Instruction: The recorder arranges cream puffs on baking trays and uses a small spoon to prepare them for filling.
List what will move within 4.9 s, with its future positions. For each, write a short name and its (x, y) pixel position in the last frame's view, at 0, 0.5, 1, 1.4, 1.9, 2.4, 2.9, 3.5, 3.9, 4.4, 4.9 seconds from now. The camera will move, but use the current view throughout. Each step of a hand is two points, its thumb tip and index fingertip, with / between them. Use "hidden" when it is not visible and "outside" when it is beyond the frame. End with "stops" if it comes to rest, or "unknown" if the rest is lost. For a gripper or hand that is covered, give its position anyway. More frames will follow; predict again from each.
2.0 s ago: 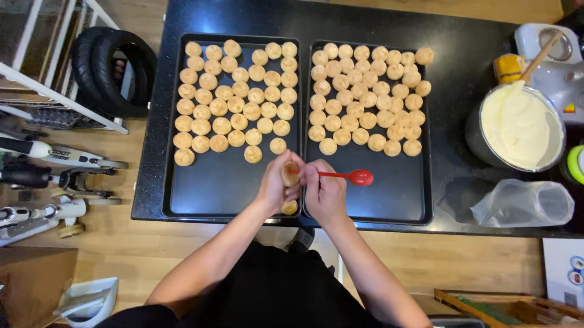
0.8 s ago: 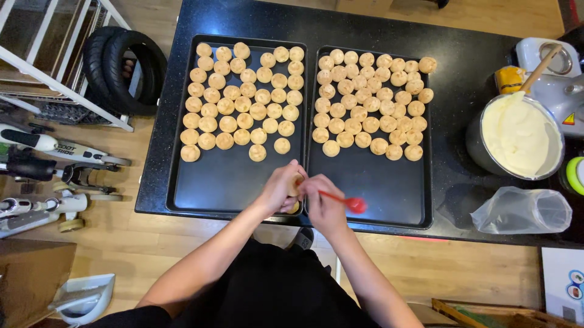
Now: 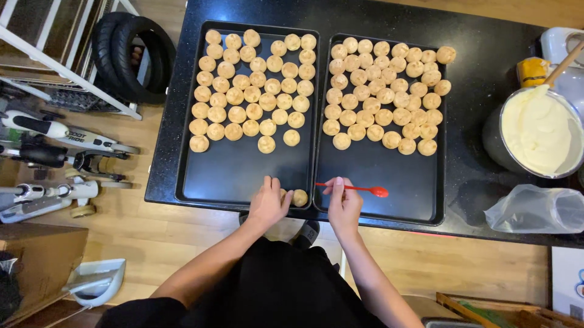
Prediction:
red long-handled plastic spoon: (354, 188) (370, 187) (341, 166) (342, 182) (332, 172) (339, 168) (354, 162) (315, 168) (308, 170) (305, 167) (325, 168)
golden cream puff: (281, 196) (268, 192) stops
golden cream puff: (291, 138) (297, 139) (299, 149) (296, 153) (271, 164) (252, 172) (259, 194) stops
golden cream puff: (234, 132) (234, 132) (234, 132) (234, 132) (234, 132) (234, 132) (235, 135) (267, 154) (270, 160) (259, 167) (245, 185)
left hand: (290, 191)/(277, 186) (306, 147)/(296, 131) (297, 131)/(314, 148) (294, 134)/(308, 152) (302, 146)/(307, 157) (265, 168)/(250, 166) (251, 142)/(237, 125) (271, 137)/(287, 156) (274, 154)/(285, 165) (261, 154)/(276, 164) (263, 188)/(251, 180)
right hand: (339, 179)/(328, 185) (354, 176)/(341, 182) (311, 153)/(306, 156) (316, 163)/(308, 168) (312, 161)/(311, 167) (326, 160)/(313, 169) (337, 157)/(327, 168) (284, 161)/(284, 167) (287, 167)/(284, 172) (288, 164)/(277, 173) (312, 162)/(301, 172)

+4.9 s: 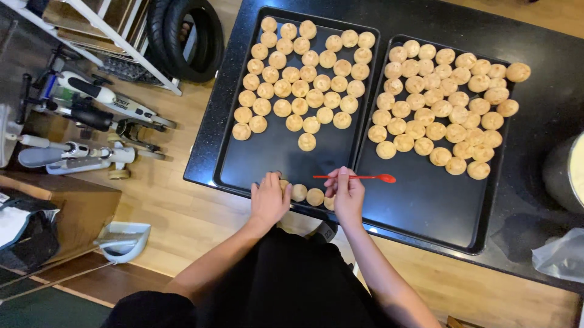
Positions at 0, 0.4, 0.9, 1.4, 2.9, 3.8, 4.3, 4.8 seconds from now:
red long-handled plastic spoon: (356, 177) (377, 181) (377, 173) (343, 184) (353, 169) (349, 157) (347, 170) (359, 172)
golden cream puff: (258, 124) (261, 131) (296, 154) (303, 159) (257, 188) stops
golden cream puff: (241, 131) (241, 131) (241, 131) (241, 131) (266, 152) (306, 173) (247, 175) (240, 184)
left hand: (290, 186)/(279, 176) (276, 139)/(262, 120) (291, 132)/(307, 145) (300, 139)/(315, 150) (264, 138)/(268, 143) (300, 148)/(307, 164) (258, 165)/(247, 163) (258, 123)/(246, 111)
right hand: (344, 169)/(331, 177) (363, 172)/(350, 180) (353, 159)/(337, 168) (319, 163)/(312, 167) (334, 164)/(324, 174) (324, 157)/(317, 172) (329, 163)/(318, 172) (340, 165)/(329, 174)

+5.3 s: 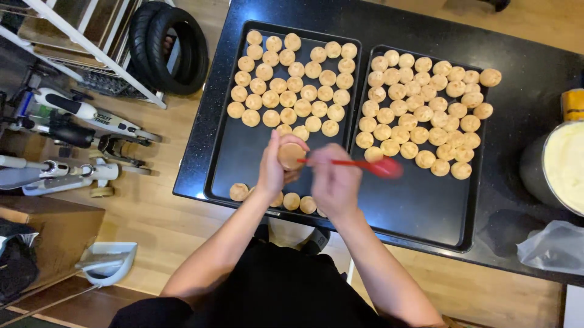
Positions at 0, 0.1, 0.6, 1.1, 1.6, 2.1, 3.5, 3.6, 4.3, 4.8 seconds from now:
red long-handled plastic spoon: (352, 163) (331, 160) (334, 181) (347, 178) (381, 180) (404, 203) (428, 209) (387, 194) (391, 187) (380, 192)
golden cream puff: (291, 156) (299, 160) (299, 159) (280, 160) (244, 190) stops
golden cream puff: (308, 151) (308, 151) (308, 151) (308, 151) (308, 151) (316, 139) (346, 180) (347, 184) (342, 187) (337, 190)
golden cream puff: (301, 133) (301, 133) (301, 133) (301, 133) (301, 133) hidden (345, 160) (349, 163) (340, 168) (338, 167)
left hand: (273, 131)/(301, 152) (286, 133)/(309, 151) (290, 144)/(303, 147) (275, 149)/(283, 147) (272, 162)/(258, 155) (321, 152)/(313, 129) (329, 144)/(349, 148) (334, 146)/(353, 150) (327, 153)/(345, 157) (326, 152)/(337, 157)
right hand: (322, 154)/(314, 161) (305, 158)/(303, 162) (310, 165)/(306, 170) (328, 165)/(318, 171) (361, 167)/(351, 175) (384, 190)/(373, 196) (403, 189)/(384, 195) (359, 182)/(355, 189) (369, 180)/(353, 190) (360, 181)/(350, 188)

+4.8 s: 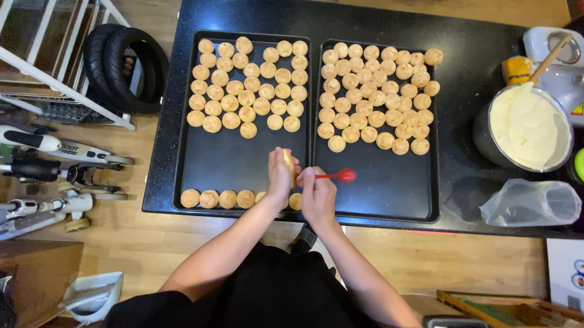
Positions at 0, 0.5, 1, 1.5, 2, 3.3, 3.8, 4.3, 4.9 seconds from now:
red long-handled plastic spoon: (328, 176) (364, 185) (371, 187) (371, 185) (346, 148) (332, 179) (332, 166) (304, 189) (335, 167)
golden cream puff: (288, 160) (299, 169) (296, 181) stops
golden cream puff: (275, 122) (275, 122) (275, 122) (275, 122) (300, 173) (291, 174) hidden hidden hidden
golden cream puff: (292, 124) (292, 124) (292, 124) (292, 124) (302, 146) (293, 155) (291, 158) (279, 152) hidden
left hand: (277, 148)/(288, 151) (304, 182)/(299, 163) (300, 147)/(282, 126) (293, 142)/(291, 124) (292, 134)/(310, 131) (279, 141)/(300, 142) (274, 145)/(290, 144) (265, 138)/(278, 139) (268, 151)/(259, 147)
right hand: (309, 170)/(301, 178) (350, 177)/(339, 187) (355, 180)/(345, 189) (353, 180)/(344, 190) (321, 136)/(314, 148) (303, 170)/(297, 177) (308, 163)/(303, 177) (286, 176)/(285, 177) (324, 161)/(311, 170)

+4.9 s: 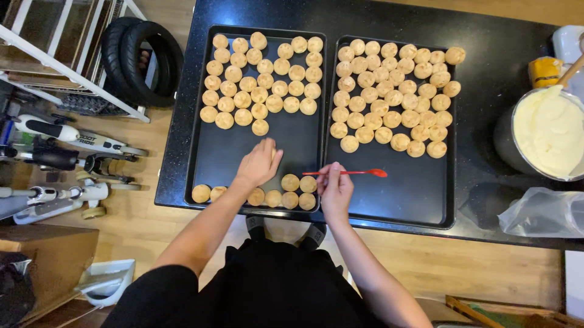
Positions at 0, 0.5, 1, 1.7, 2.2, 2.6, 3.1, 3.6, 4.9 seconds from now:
red long-handled plastic spoon: (347, 172) (354, 171) (359, 173) (355, 153) (371, 144) (351, 183) (354, 173) (349, 171) (310, 173)
golden cream puff: (260, 128) (260, 128) (259, 117) (308, 162) (309, 185) (307, 173) (301, 173) (296, 166) hidden
golden cream puff: (259, 111) (259, 111) (279, 124) (311, 145) (315, 159) (314, 149) (301, 149) (289, 148) (211, 155)
golden cream puff: (259, 95) (259, 95) (248, 105) (253, 109) stops
left hand: (280, 153)/(272, 147) (274, 165)/(264, 157) (274, 132)/(260, 123) (301, 135)/(323, 137) (309, 147)/(328, 150) (303, 134)/(324, 136) (295, 136)/(310, 134) (287, 133)/(301, 133) (250, 163)/(237, 148)
right hand: (337, 165)/(323, 173) (341, 163)/(329, 173) (347, 165)/(334, 176) (323, 141)/(319, 152) (346, 141)/(331, 155) (321, 168)/(316, 174) (326, 163)/(319, 176) (322, 159)/(314, 169) (295, 167)/(285, 174)

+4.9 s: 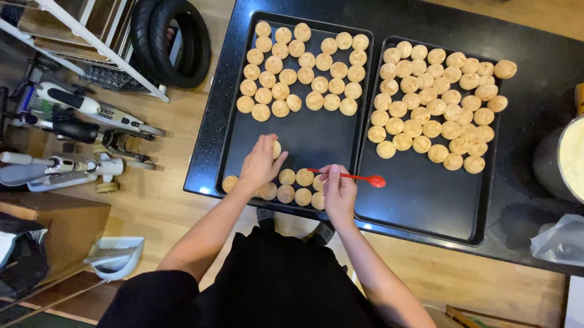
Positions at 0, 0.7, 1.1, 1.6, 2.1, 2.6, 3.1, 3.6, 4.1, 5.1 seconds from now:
red long-handled plastic spoon: (349, 176) (384, 189) (392, 212) (392, 205) (387, 170) (396, 157) (399, 165) (391, 178) (421, 194) (367, 176)
golden cream puff: (275, 149) (277, 174) stops
golden cream puff: (294, 103) (294, 103) (312, 117) (326, 131) (350, 156) (353, 164) (354, 167) (354, 162) (341, 155) (344, 149)
golden cream puff: (280, 108) (280, 108) (295, 130) (313, 157) (331, 182) (335, 186) (336, 187) (336, 185) (332, 176) hidden
left hand: (286, 154)/(275, 138) (294, 133)/(280, 109) (315, 128)/(307, 109) (322, 141)/(317, 123) (321, 133)/(345, 145) (335, 142)/(348, 155) (340, 146)/(354, 160) (338, 141)/(351, 161) (325, 138)/(340, 150) (332, 134)/(338, 146)
right hand: (335, 167)/(322, 172) (368, 178)/(356, 183) (378, 200)/(365, 203) (376, 196)/(363, 200) (360, 154)/(351, 158) (366, 153)/(351, 166) (376, 156)/(361, 171) (364, 161)/(353, 168) (398, 175)/(379, 186) (349, 169)/(343, 174)

